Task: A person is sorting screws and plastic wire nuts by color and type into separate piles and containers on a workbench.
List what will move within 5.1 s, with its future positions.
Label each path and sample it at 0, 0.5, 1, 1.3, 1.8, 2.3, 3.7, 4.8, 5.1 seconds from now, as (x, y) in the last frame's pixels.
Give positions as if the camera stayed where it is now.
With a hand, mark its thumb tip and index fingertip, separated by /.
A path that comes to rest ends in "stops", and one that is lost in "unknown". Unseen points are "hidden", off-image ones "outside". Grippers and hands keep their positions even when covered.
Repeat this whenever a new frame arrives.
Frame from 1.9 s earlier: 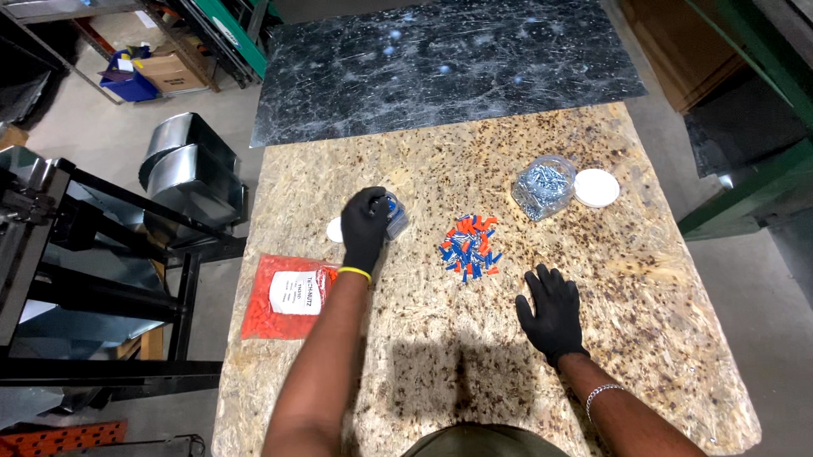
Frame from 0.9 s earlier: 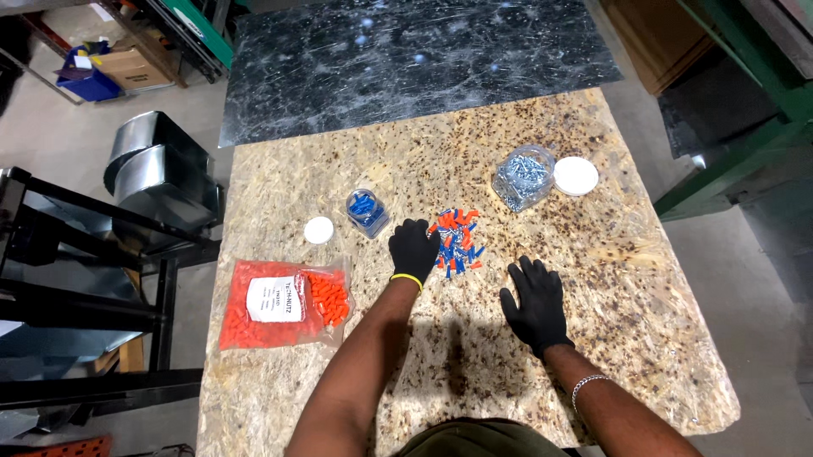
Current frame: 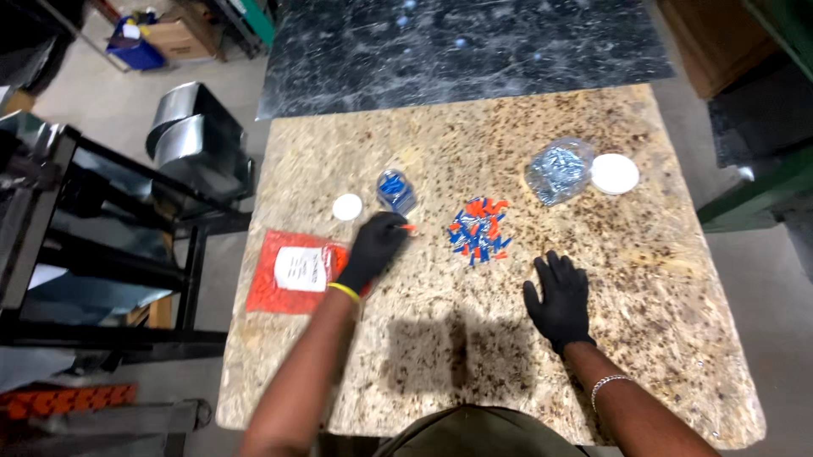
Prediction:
left hand: (407, 230)/(405, 222) (350, 243)/(353, 241) (465, 224)/(465, 222) (473, 226)/(472, 219) (477, 209)/(480, 209) (509, 189)/(509, 186) (481, 237)/(482, 232) (487, 221)/(488, 216) (486, 228)/(482, 226)

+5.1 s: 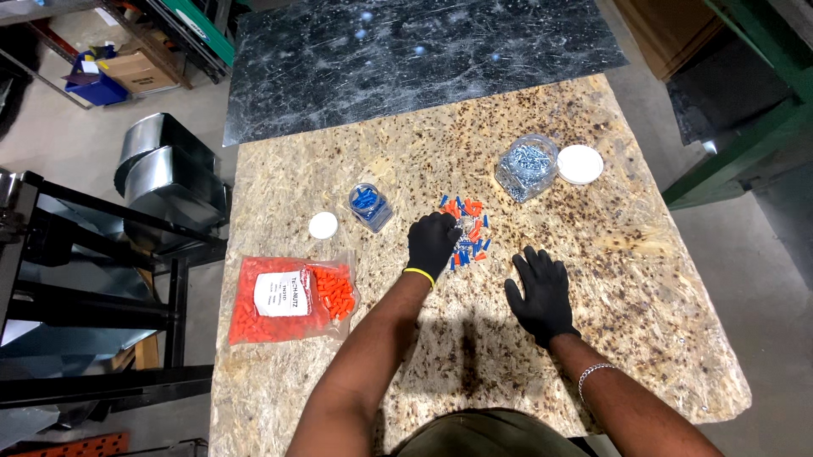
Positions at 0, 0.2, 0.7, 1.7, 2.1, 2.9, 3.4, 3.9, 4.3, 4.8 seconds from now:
left hand: (458, 230)/(454, 229) (467, 224)/(450, 232) (474, 229)/(462, 225) (443, 182)/(446, 169) (444, 223)/(444, 219) (451, 226)/(453, 228) (450, 221)/(455, 217) (508, 159)/(508, 153) (504, 133)/(507, 131) (430, 214)/(432, 214)

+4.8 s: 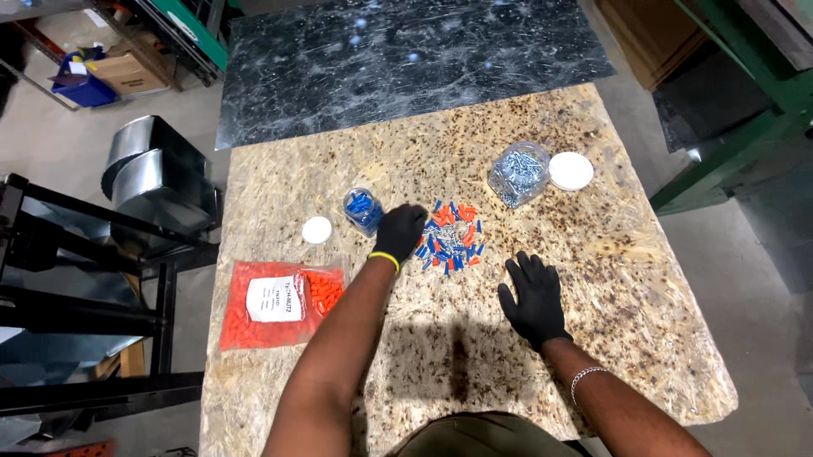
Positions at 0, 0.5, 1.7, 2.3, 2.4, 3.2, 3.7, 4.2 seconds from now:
silver screw: hidden hidden hidden (469, 193) (495, 179) hidden hidden hidden
left hand: (424, 219)/(426, 219) (428, 232)/(426, 226) (423, 231)/(425, 215) (470, 200)/(470, 172) (494, 179)/(498, 157) (423, 211)/(422, 203) (433, 225)/(432, 215) (434, 231)/(437, 227)

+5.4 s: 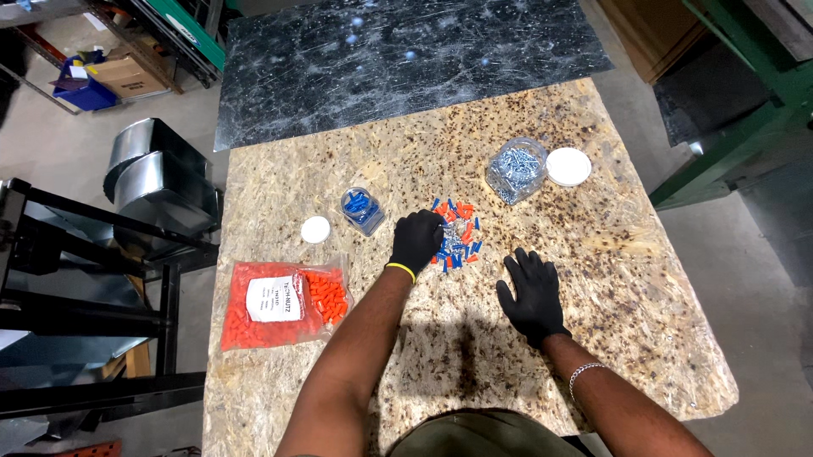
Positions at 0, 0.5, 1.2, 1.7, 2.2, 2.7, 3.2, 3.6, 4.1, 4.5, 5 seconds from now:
silver screw: hidden (451, 231) (486, 176) hidden hidden hidden hidden hidden hidden hidden hidden
blue plastic anchor: hidden hidden hidden hidden hidden hidden hidden (430, 246) (352, 199) hidden hidden
left hand: (441, 228)/(442, 224) (450, 233)/(454, 226) (487, 183)/(492, 170) (475, 158)/(478, 150) (424, 210)/(423, 193) (452, 256)/(454, 242) (448, 250)/(444, 241) (439, 242)/(432, 237) (352, 203)/(344, 196) (345, 218)/(348, 206) (438, 253)/(430, 237)

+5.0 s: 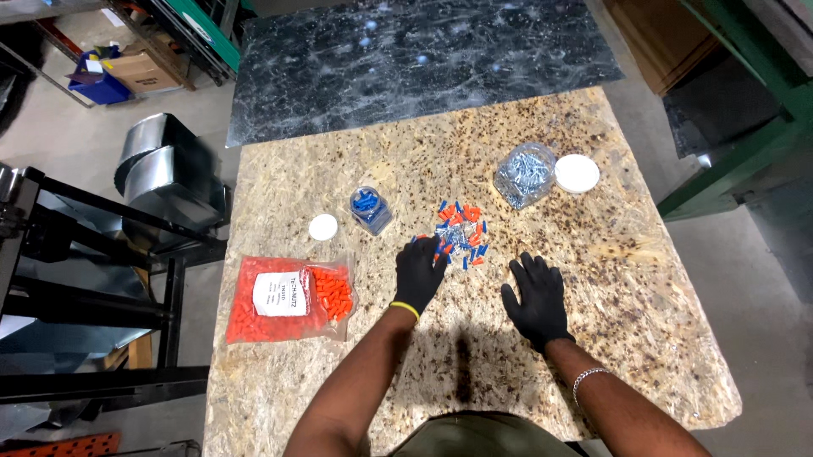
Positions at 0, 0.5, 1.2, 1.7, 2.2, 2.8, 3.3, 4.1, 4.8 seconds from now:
blue plastic anchor: hidden (437, 239) (432, 237) (415, 224) (354, 196) hidden hidden hidden hidden
left hand: (446, 255)/(438, 239) (440, 240)/(437, 230) (430, 242)/(430, 225) (417, 224)/(416, 215) (349, 203)/(346, 176) (360, 207)/(364, 181) (405, 244)/(402, 229) (416, 238)/(425, 236) (360, 198)/(354, 199)

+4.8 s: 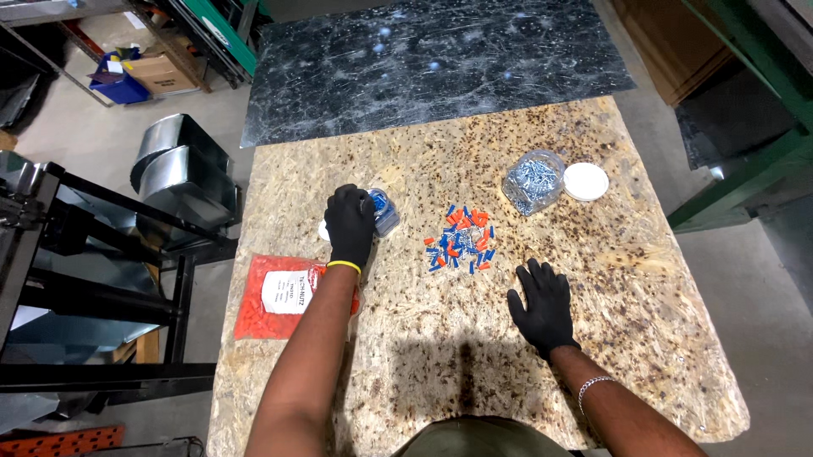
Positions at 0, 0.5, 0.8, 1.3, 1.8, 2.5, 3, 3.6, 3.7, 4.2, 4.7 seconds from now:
left hand: (370, 200)/(364, 201) (446, 240)/(443, 234) (466, 232)/(461, 226) (468, 224)/(464, 218) (461, 221)/(463, 223) (469, 234)/(472, 237) (472, 213)/(476, 212) (506, 166)/(510, 160) (508, 191)/(505, 181) (510, 223)/(482, 204) (473, 231)/(463, 209)

